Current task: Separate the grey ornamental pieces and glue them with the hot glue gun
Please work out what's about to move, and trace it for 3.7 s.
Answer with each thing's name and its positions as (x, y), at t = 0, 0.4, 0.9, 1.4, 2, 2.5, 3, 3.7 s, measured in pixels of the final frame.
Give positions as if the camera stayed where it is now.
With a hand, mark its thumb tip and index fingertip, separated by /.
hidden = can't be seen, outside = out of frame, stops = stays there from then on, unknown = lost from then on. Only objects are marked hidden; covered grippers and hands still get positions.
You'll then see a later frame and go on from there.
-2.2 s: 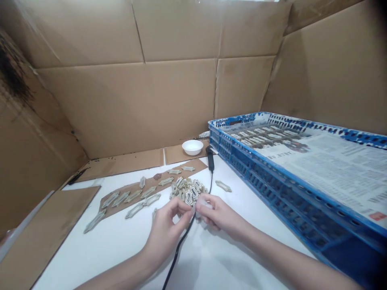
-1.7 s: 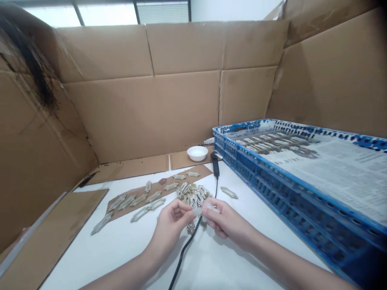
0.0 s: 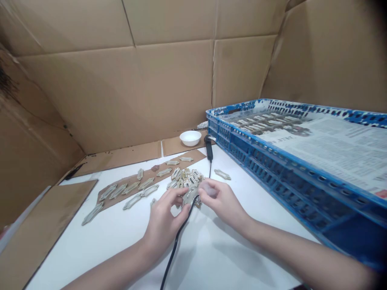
small translucent pale plastic item: (207, 189) (206, 193) (206, 197) (206, 193) (207, 193) (208, 193) (207, 197) (212, 183)
grey ornamental piece: (190, 196) (190, 198) (191, 199) (190, 202) (191, 199) (189, 196) (188, 198) (174, 186)
left hand: (186, 204)/(189, 191) (188, 205)/(190, 194) (189, 207)/(191, 195) (190, 209)/(196, 202) (189, 208)/(191, 192) (187, 202)/(190, 191) (189, 203)/(190, 194) (174, 185)/(173, 183)
right hand: (201, 191)/(203, 197) (200, 195)/(205, 202) (200, 198)/(209, 202) (201, 194)/(212, 199) (201, 197)/(205, 202) (201, 197)/(203, 202) (200, 200)/(207, 204) (204, 184)/(212, 189)

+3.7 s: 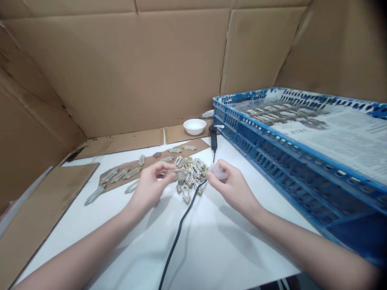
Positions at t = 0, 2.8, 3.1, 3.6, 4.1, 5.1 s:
small translucent pale plastic item: (218, 172) (214, 171) (210, 178) (208, 179) (203, 160) (208, 169)
grey ornamental piece: (178, 172) hidden (134, 199) stops
left hand: (177, 172)/(176, 170) (190, 167)/(190, 158) (197, 183)/(200, 182) (194, 178)/(192, 184) (171, 178)/(172, 174) (169, 173)/(171, 169)
right hand: (208, 173)/(217, 178) (206, 173)/(200, 172) (203, 183)/(207, 190) (200, 178)/(201, 188) (197, 161)/(196, 168) (199, 169)/(203, 179)

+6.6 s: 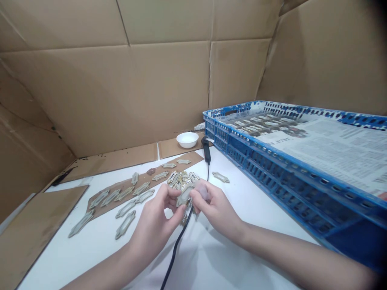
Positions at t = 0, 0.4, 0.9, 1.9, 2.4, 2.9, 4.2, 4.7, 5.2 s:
small translucent pale plastic item: (201, 190) (201, 192) (201, 195) (201, 189) (198, 190) (197, 193) (200, 186) (199, 187) (192, 206)
grey ornamental piece: (185, 195) (186, 197) (184, 200) (181, 193) (180, 194) (181, 195) (121, 168) (122, 181) (122, 182)
left hand: (183, 206)/(178, 202) (183, 207)/(181, 202) (184, 206)/(181, 202) (181, 195)/(184, 187) (182, 194)/(185, 189) (181, 197)/(184, 193) (122, 171)/(121, 171) (120, 183)/(123, 183) (175, 194)/(181, 188)
right hand: (192, 191)/(199, 204) (193, 192)/(203, 201) (192, 197)/(201, 203) (194, 187)/(202, 198) (191, 190)/(200, 201) (190, 193)/(198, 204) (191, 187)/(194, 199) (193, 186)/(190, 192) (185, 213)/(182, 222)

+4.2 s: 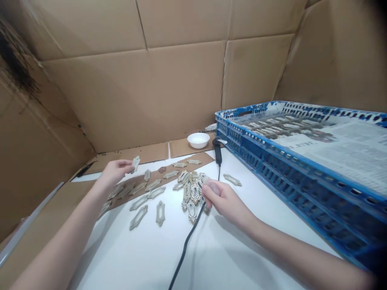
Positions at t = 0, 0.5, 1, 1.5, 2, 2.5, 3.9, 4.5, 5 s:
small translucent pale plastic item: (212, 187) (210, 187) (203, 205) (205, 201) (209, 196) (210, 194) (210, 198) (212, 196) (206, 194)
grey ornamental piece: (135, 164) (136, 176) stops
grey ornamental piece: hidden hidden hidden hidden (179, 187) (179, 186) (192, 198) (174, 186) (177, 195)
left hand: (137, 167)/(135, 167) (134, 178)/(136, 178) (187, 192)/(192, 187) (191, 197)/(192, 204) (179, 190)/(176, 189) (178, 190)/(175, 190) (194, 201)/(196, 196) (174, 183)/(174, 184) (174, 189)/(176, 189)
right hand: (202, 187)/(205, 199) (204, 186)/(200, 192) (196, 211)/(193, 220) (197, 203)/(196, 213) (201, 196)/(205, 207) (202, 193)/(206, 204) (201, 197)/(214, 206) (206, 187)/(205, 194) (203, 195)/(201, 199)

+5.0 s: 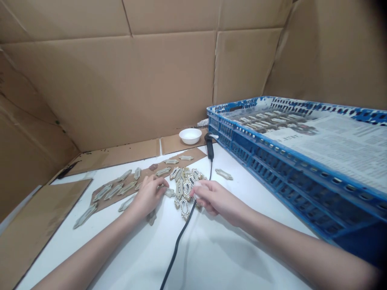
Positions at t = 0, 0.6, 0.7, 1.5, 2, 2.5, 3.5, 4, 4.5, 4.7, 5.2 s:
small translucent pale plastic item: (197, 190) (196, 203) (196, 200) (197, 197) (200, 190) (198, 196) (202, 188) (203, 187) (202, 190) stops
grey ornamental piece: hidden hidden hidden hidden hidden hidden hidden (174, 174) (186, 190) stops
left hand: (165, 187)/(168, 187) (187, 198)/(190, 203) (186, 196)/(187, 205) (186, 195)/(188, 195) (183, 193)/(182, 195) (186, 198)/(189, 195) (171, 176)/(173, 173) (169, 179)/(170, 182) (182, 187)/(184, 192) (180, 189)/(185, 189) (180, 186)/(186, 196)
right hand: (194, 191)/(192, 196) (186, 205)/(186, 219) (186, 203)/(186, 218) (192, 199)/(187, 203) (198, 194)/(187, 192) (192, 196)/(189, 207) (193, 187)/(197, 195) (195, 186)/(203, 196) (193, 190)/(200, 199) stops

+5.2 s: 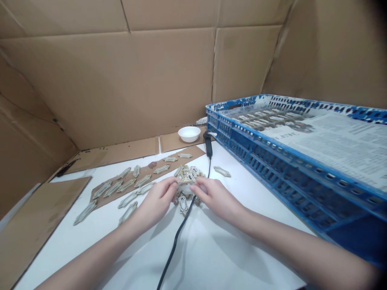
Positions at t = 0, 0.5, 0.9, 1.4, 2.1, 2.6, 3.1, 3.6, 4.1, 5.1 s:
small translucent pale plastic item: (200, 187) (200, 189) (202, 183) (205, 180) (207, 178) (211, 172) (213, 170) (205, 182) hidden hidden
grey ornamental piece: (184, 184) (185, 187) (183, 183) (157, 171) (165, 169) hidden hidden hidden (166, 176) hidden
grey ornamental piece: hidden hidden hidden hidden hidden hidden (178, 159) (185, 182) (185, 183) (180, 159)
left hand: (179, 183)/(185, 192) (185, 190)/(186, 196) (179, 183)/(180, 190) (156, 174)/(153, 180) (166, 172)/(165, 173) (182, 170)/(178, 173) (180, 164)/(176, 165) (189, 185)/(186, 178) (189, 185)/(190, 180) (177, 162)/(180, 162)
right hand: (192, 187)/(200, 196) (192, 189)/(197, 197) (194, 182)/(201, 193) (196, 178)/(200, 189) (198, 174)/(204, 186) (202, 167)/(207, 178) (204, 165)/(207, 176) (196, 180)/(203, 189) (195, 184)/(199, 191) (208, 158)/(208, 169)

